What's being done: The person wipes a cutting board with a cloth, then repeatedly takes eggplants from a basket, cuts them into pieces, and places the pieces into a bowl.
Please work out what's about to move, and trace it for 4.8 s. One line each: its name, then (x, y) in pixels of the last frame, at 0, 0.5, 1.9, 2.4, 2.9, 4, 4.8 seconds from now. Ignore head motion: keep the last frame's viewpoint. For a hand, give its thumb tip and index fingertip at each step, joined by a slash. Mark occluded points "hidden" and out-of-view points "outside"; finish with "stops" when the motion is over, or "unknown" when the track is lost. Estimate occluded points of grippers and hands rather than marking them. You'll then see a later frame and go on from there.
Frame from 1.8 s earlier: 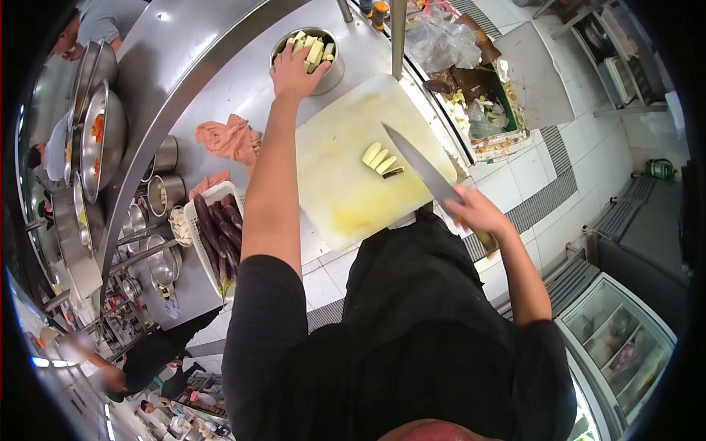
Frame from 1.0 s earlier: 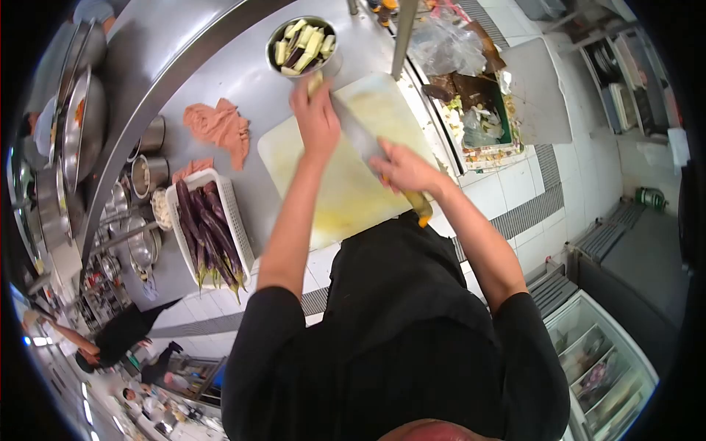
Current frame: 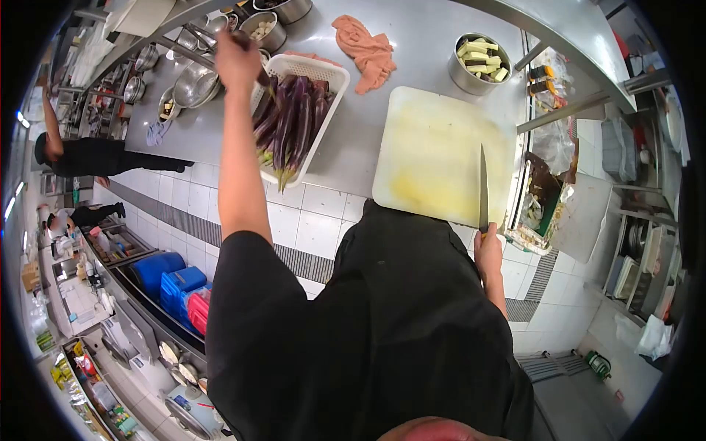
large kitchen knife with yellow handle: (483, 196) (490, 172) (456, 189) (478, 213) (464, 210) (434, 204) (459, 187)
long purple eggplant: (254, 66) (419, 167) (414, 170) (434, 165) (435, 165) (445, 172) (461, 151)
green eggplant stem end: hidden (463, 176) (479, 181) hidden hidden hidden hidden
left hand: (253, 36)/(233, 26) (399, 152)/(390, 148) (447, 176)/(451, 167) (462, 153)/(463, 130) (465, 153)/(468, 131) (456, 154)/(459, 130) (476, 156)/(477, 136)
right hand: (479, 230)/(488, 226) (482, 205)/(493, 198) (465, 220)/(466, 212) (475, 234)/(476, 224) (458, 226)/(458, 213) (426, 215)/(429, 202) (466, 219)/(468, 210)

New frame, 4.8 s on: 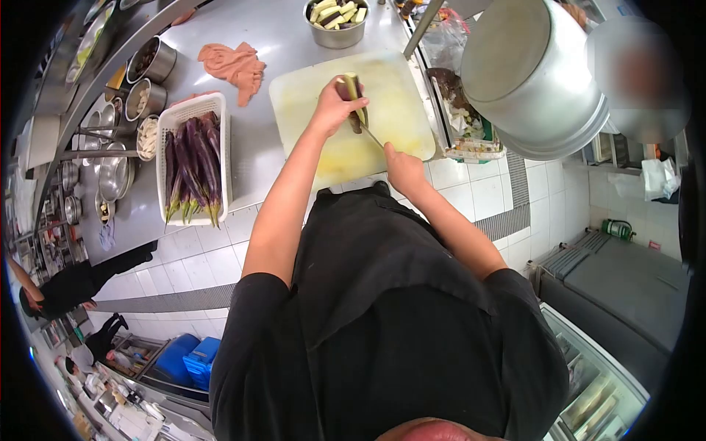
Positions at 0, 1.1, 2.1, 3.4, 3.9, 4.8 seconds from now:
large kitchen knife with yellow handle: (372, 137) (341, 135) (381, 172) (375, 132) (349, 145) (349, 155)
long purple eggplant: (355, 103) (329, 140) (328, 138) (366, 104) stops
lengthwise eggplant half: hidden (334, 79) (334, 79) (310, 92) (322, 142) (320, 142)
left hand: (367, 99)/(358, 80) (326, 149)/(319, 133) (337, 152)/(318, 132) (285, 113)/(289, 95) (317, 148)/(314, 135) (326, 150)/(313, 136)
right hand: (395, 162)/(393, 152) (378, 154)/(372, 143) (415, 194)/(412, 186) (401, 156)/(404, 150) (383, 166)/(377, 154) (383, 175)/(380, 168)

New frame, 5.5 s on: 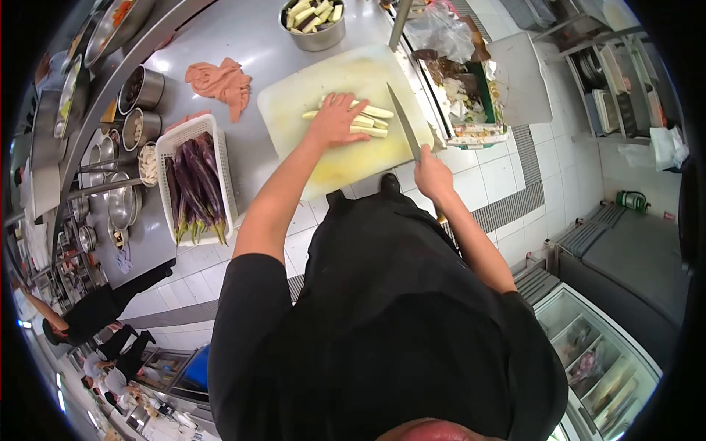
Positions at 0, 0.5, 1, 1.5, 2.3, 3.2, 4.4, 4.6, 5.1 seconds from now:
large kitchen knife with yellow handle: (408, 132) (377, 121) (375, 149) (364, 145) (403, 193) (400, 88) (447, 106) stops
round steel bowl: (313, 22) (313, 22) (313, 22) (313, 22) (313, 22) (313, 22) (309, 76) (318, 107) (311, 104)
long purple eggplant: (355, 114) (343, 137) (348, 142) (345, 142) (349, 130) hidden hidden hidden hidden
lengthwise eggplant half: (351, 127) (350, 148) (354, 146) (348, 150) hidden hidden hidden hidden hidden
handful of eggplant batons: hidden hidden hidden hidden (334, 130) (325, 6) hidden hidden hidden
single small eggplant piece: hidden hidden hidden hidden hidden hidden (374, 123) (390, 109) hidden
left hand: (368, 136)/(367, 97) (343, 157)/(324, 120) (350, 152)/(347, 132) (331, 169)/(315, 142) (355, 136)/(337, 114) (339, 13)/outside (280, 90)/(282, 99) (290, 122)/(286, 131) (344, 126)/(293, 79)
right hand: (422, 161)/(425, 152) (403, 152)/(400, 142) (409, 179)/(406, 169) (398, 176)/(393, 166) (413, 208)/(413, 204) (413, 101)/(415, 96) (382, 137)/(374, 130) (393, 123)/(387, 114) (313, 100)/(307, 75)

